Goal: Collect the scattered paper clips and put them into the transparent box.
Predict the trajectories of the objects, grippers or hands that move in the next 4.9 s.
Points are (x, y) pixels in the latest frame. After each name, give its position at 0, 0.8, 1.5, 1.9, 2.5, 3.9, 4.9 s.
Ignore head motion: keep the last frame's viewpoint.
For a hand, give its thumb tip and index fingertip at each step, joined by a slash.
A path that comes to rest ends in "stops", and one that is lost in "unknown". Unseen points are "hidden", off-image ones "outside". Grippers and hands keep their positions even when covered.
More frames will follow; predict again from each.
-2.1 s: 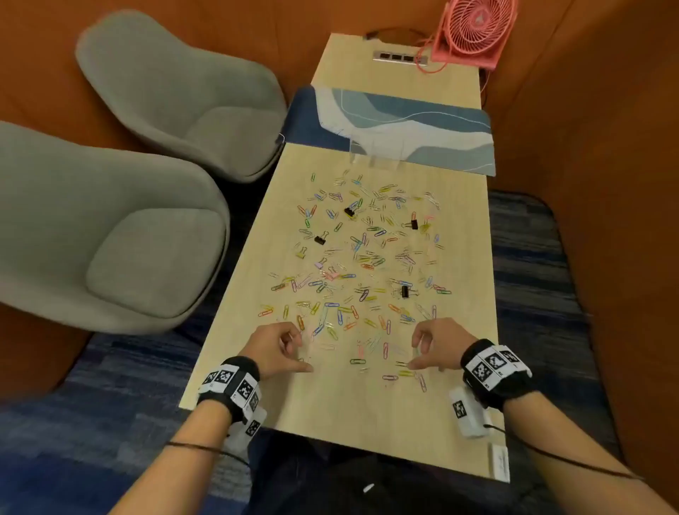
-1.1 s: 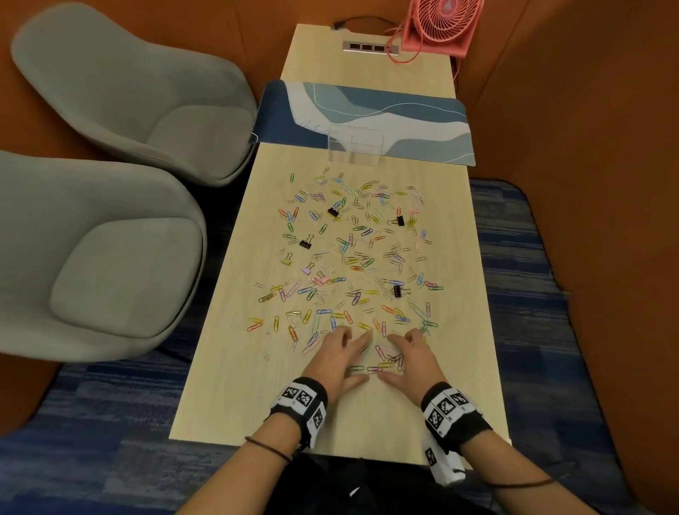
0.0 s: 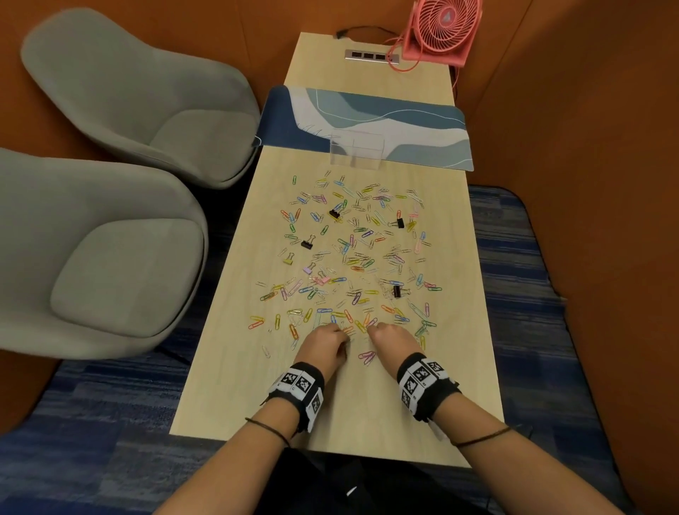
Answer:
bunch of colored paper clips: (346, 340) (338, 197) (367, 129) (363, 140) hidden hidden hidden
bunch of colored paper clips: (380, 299) (402, 207) (392, 122) (383, 137) (360, 147) (362, 161) (362, 161)
bunch of colored paper clips: hidden hidden hidden hidden hidden (362, 332) (342, 320)
left hand: (340, 348)/(347, 344) (340, 204)/(338, 194) (365, 134)/(371, 128) (367, 142)/(370, 140) (341, 134)/(345, 121) (292, 357)/(293, 335) (305, 321)/(307, 319)
right hand: (390, 341)/(378, 337) (407, 208)/(405, 200) (397, 117)/(399, 112) (385, 128)/(384, 123) (364, 138)/(361, 144) (370, 353)/(373, 337) (343, 329)/(343, 328)

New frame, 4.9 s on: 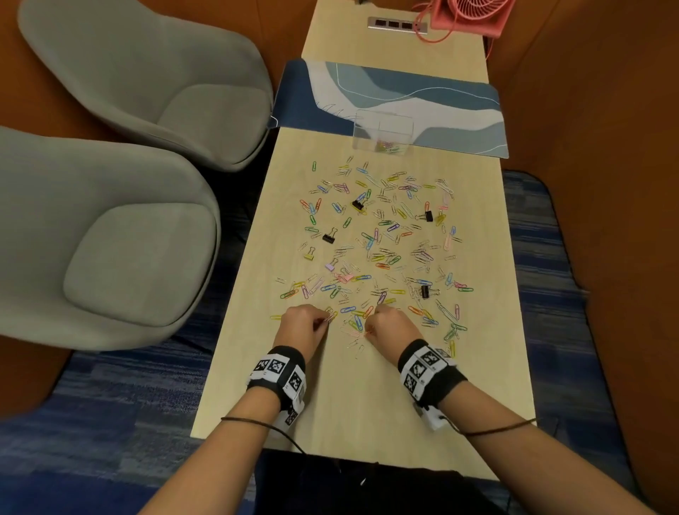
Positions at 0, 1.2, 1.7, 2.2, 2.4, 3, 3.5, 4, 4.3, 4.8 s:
bunch of colored paper clips: (329, 317) (335, 259) (380, 135) (403, 111) (398, 123) hidden hidden hidden hidden hidden
bunch of colored paper clips: (367, 322) hidden (416, 181) (423, 111) (415, 116) (393, 124) hidden hidden hidden hidden
bunch of colored paper clips: hidden hidden hidden hidden hidden hidden hidden hidden (373, 328) (349, 321)
left hand: (328, 322)/(330, 320) (333, 265)/(334, 258) (381, 137)/(379, 131) (404, 111)/(404, 107) (398, 125)/(400, 120) (384, 115)/(384, 115) (339, 231)/(339, 229) (310, 353)/(293, 314) (325, 344)/(322, 306) (323, 329)/(324, 328)
right hand: (368, 331)/(368, 331) (363, 316)/(360, 319) (417, 178)/(419, 179) (424, 105)/(428, 107) (415, 115)/(419, 112) (396, 122)/(395, 130) (393, 230)/(390, 232) (364, 364)/(366, 358) (372, 352)/(375, 321) (365, 345)/(358, 332)

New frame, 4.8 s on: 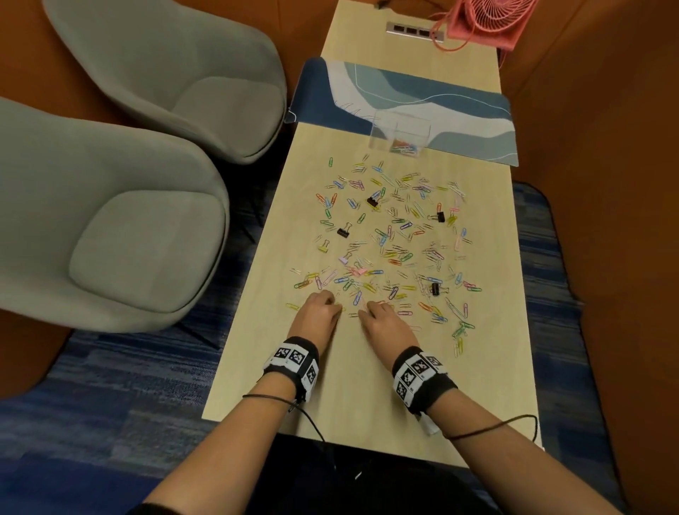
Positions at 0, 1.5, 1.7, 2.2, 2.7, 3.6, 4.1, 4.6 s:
bunch of colored paper clips: hidden (395, 80) (413, 81) (413, 129) hidden hidden hidden hidden
bunch of colored paper clips: (361, 313) (460, 97) (459, 87) (441, 114) (416, 112) hidden hidden hidden
left hand: (335, 320)/(336, 319) (397, 83)/(402, 76) (417, 86)/(425, 82) (408, 127)/(419, 126) (399, 109)/(409, 106) (333, 267)/(328, 246) (323, 335)/(307, 292) (348, 311)/(349, 295)
right hand: (376, 338)/(369, 325) (463, 96)/(467, 88) (461, 88)/(464, 81) (444, 110)/(446, 109) (420, 115)/(420, 111) (384, 307)/(388, 297) (382, 324)/(380, 306) (366, 328)/(368, 296)

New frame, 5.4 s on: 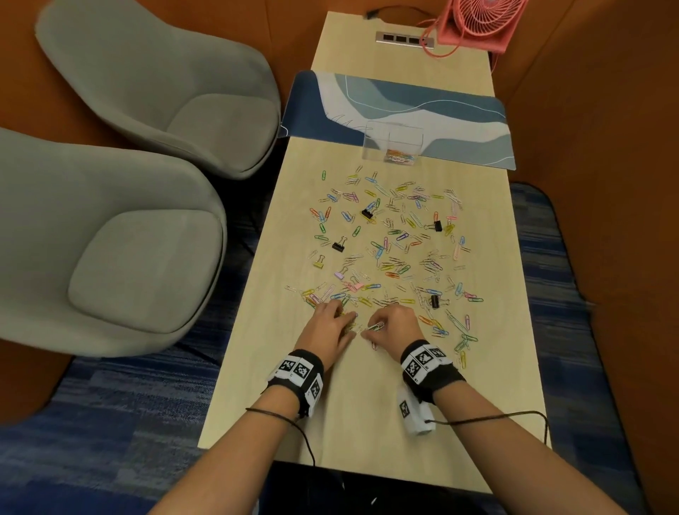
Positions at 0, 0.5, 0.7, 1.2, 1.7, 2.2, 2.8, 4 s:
bunch of colored paper clips: hidden (355, 313) (356, 281) (395, 107) (409, 122) hidden hidden hidden
bunch of colored paper clips: (372, 328) (389, 318) (398, 297) (452, 103) (445, 107) (426, 125) (398, 127) hidden
left hand: (353, 333)/(353, 316) (349, 315)/(352, 316) (355, 287)/(353, 279) (395, 113)/(394, 108) (410, 124)/(414, 121) (409, 133)/(413, 129) (380, 138)/(389, 131) (350, 340)/(356, 318)
right hand: (362, 333)/(371, 328) (388, 313)/(393, 309) (401, 288)/(403, 285) (461, 102)/(458, 98) (454, 103)/(450, 103) (430, 118)/(433, 117) (399, 123)/(404, 135) (411, 339)/(416, 319)

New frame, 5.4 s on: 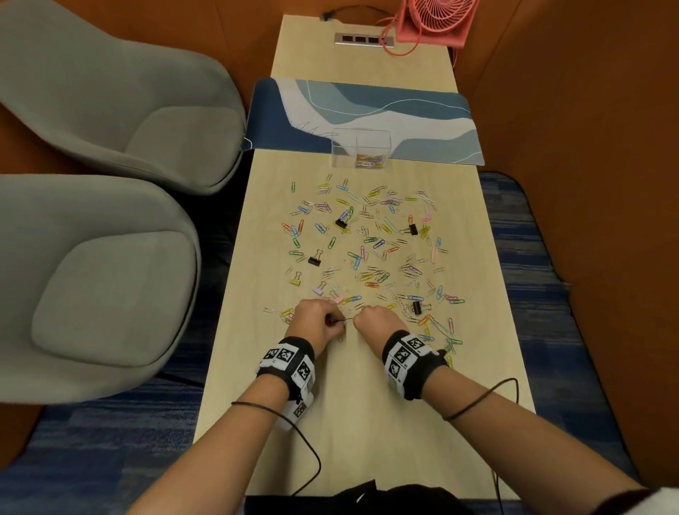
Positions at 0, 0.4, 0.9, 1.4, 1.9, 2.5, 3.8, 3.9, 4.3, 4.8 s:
bunch of colored paper clips: (346, 319) (327, 254) (370, 114) (381, 128) hidden hidden hidden hidden hidden hidden
bunch of colored paper clips: hidden (381, 276) (407, 115) (402, 112) (393, 131) (377, 129) hidden hidden hidden hidden
bunch of colored paper clips: hidden hidden hidden hidden hidden hidden hidden hidden (429, 336) (399, 338)
bunch of green and yellow paper clips: hidden hidden hidden hidden hidden hidden (443, 357) (433, 358) (444, 347) (431, 347)
left hand: (341, 327)/(343, 326) (322, 262)/(322, 258) (361, 118)/(363, 115) (370, 133)/(376, 132) (375, 143)/(381, 141) (359, 126)/(365, 123) (383, 342)/(385, 324) (384, 344)/(389, 331) (413, 348)/(435, 332) (402, 345)/(400, 342)
right hand: (375, 320)/(369, 321) (388, 279)/(390, 275) (412, 105)/(412, 103) (403, 107)/(406, 107) (396, 127)/(397, 124) (384, 132)/(378, 131) (440, 375)/(443, 364) (434, 366)/(435, 359) (456, 359)/(448, 336) (427, 379)/(424, 355)

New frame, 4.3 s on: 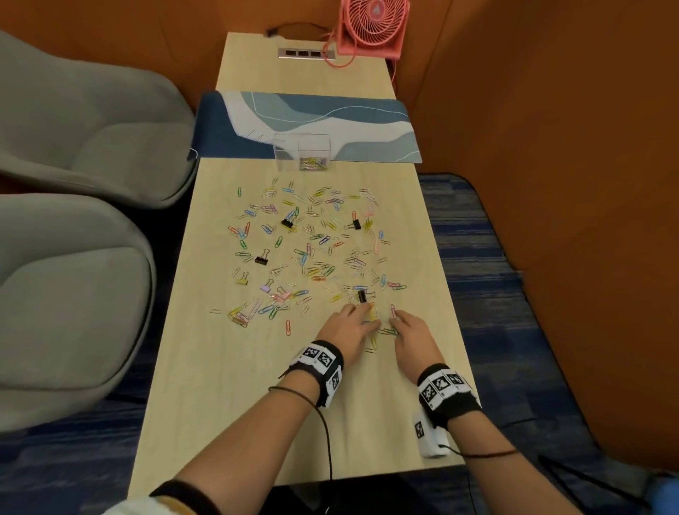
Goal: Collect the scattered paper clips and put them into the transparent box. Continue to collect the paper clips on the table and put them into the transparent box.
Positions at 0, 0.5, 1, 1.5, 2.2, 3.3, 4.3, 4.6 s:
bunch of colored paper clips: (372, 322) (345, 326) (330, 300) (314, 271) (289, 122) hidden hidden hidden
bunch of green and yellow paper clips: (388, 331) (377, 332) (380, 320) (384, 306) (337, 117) (314, 126) hidden hidden
left hand: (358, 334)/(378, 317) (348, 332)/(347, 330) (339, 322)/(342, 321) (309, 275)/(313, 269) (292, 124)/(292, 120) (301, 134)/(307, 130) (243, 280)/(249, 273) (234, 326)/(226, 312)
right hand: (399, 341)/(392, 321) (374, 363)/(371, 341) (380, 335)/(372, 336) (377, 299)/(376, 294) (338, 113)/(337, 107) (317, 128)/(313, 121) (297, 289)/(296, 282) (302, 323)/(300, 310)

